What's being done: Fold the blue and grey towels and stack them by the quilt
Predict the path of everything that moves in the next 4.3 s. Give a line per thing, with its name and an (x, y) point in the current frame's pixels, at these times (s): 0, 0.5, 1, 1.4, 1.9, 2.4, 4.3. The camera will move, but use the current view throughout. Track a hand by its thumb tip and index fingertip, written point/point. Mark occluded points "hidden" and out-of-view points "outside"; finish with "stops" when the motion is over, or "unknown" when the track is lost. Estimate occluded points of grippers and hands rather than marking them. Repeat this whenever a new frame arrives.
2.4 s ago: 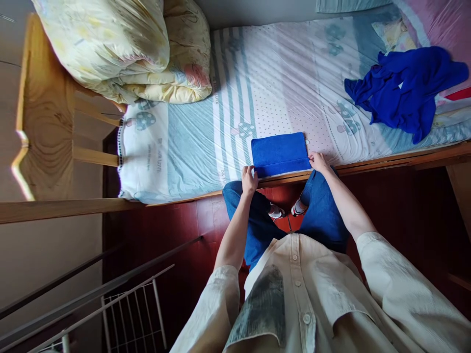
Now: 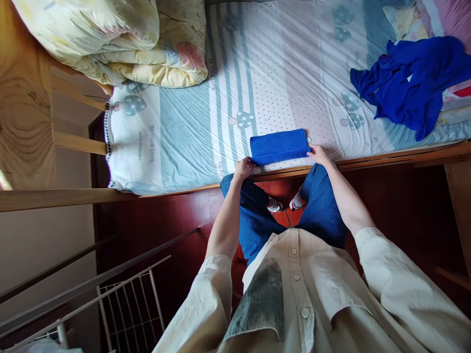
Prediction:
blue towel: (279, 147) (279, 148) (279, 150) (279, 152) (279, 152) (279, 151) (276, 159)

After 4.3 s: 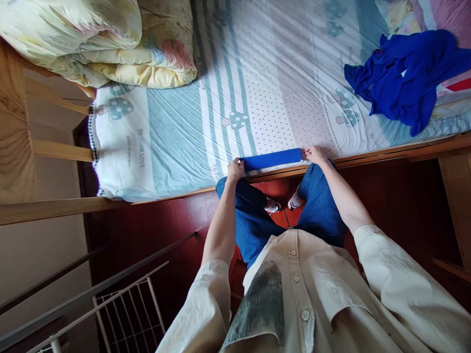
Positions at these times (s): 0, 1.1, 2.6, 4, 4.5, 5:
blue towel: (272, 159) (270, 160) (172, 110) (107, 40) (125, 58) (121, 62)
right hand: (305, 152)/(303, 154) (300, 159)/(296, 150) (154, 113)/(168, 100) (96, 41)/(110, 33) (120, 65)/(124, 48) (141, 74)/(145, 51)

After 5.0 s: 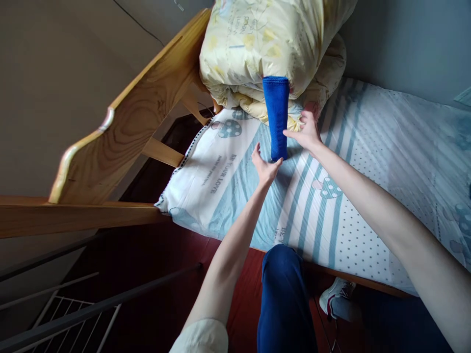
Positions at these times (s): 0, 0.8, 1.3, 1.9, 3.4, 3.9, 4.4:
blue towel: (277, 118) (284, 128) stops
left hand: (281, 157)/(261, 141) (310, 272)/(296, 261) (306, 271)/(296, 261) outside/(366, 335) unknown
right hand: (281, 127)/(294, 110) outside outside outside (442, 271)/(432, 251) outside/(464, 236) outside

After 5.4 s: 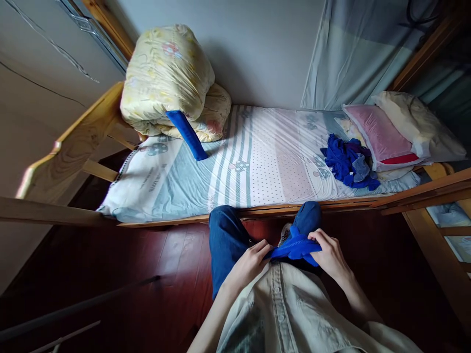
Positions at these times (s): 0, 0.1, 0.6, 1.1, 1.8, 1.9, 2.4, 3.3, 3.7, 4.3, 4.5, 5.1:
blue towel: (296, 248) (293, 246) (267, 237) (209, 265) (216, 271) (218, 271) (239, 234) (253, 200) (250, 196) (264, 169) (259, 155) (259, 179)
left hand: (266, 255)/(272, 255) (259, 254)/(260, 258) (189, 251)/(206, 237) (101, 280)/(115, 270) (95, 298)/(115, 297) (95, 305)/(113, 300) (95, 287)/(97, 299) (101, 199)/(106, 194) (90, 207)/(99, 201) unknown
right hand: (316, 244)/(307, 243) (321, 243)/(309, 240) (327, 236)/(332, 243) unknown

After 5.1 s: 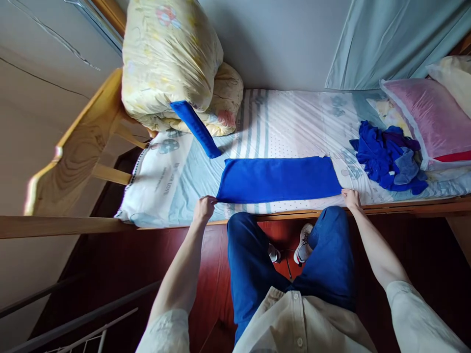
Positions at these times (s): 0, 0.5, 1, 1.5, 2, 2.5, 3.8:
left hand: (215, 200)/(219, 202) (220, 211)/(225, 212) (259, 188)/(258, 179) (260, 194)/(258, 184) (258, 194)/(256, 184) (259, 193)/(257, 183) (246, 171)/(241, 163)
right hand: (344, 193)/(339, 192) (343, 197)/(339, 194) (274, 189)/(271, 177) (274, 189)/(271, 180) (335, 184)/(336, 178) (274, 190)/(277, 180) (277, 190)/(278, 180)

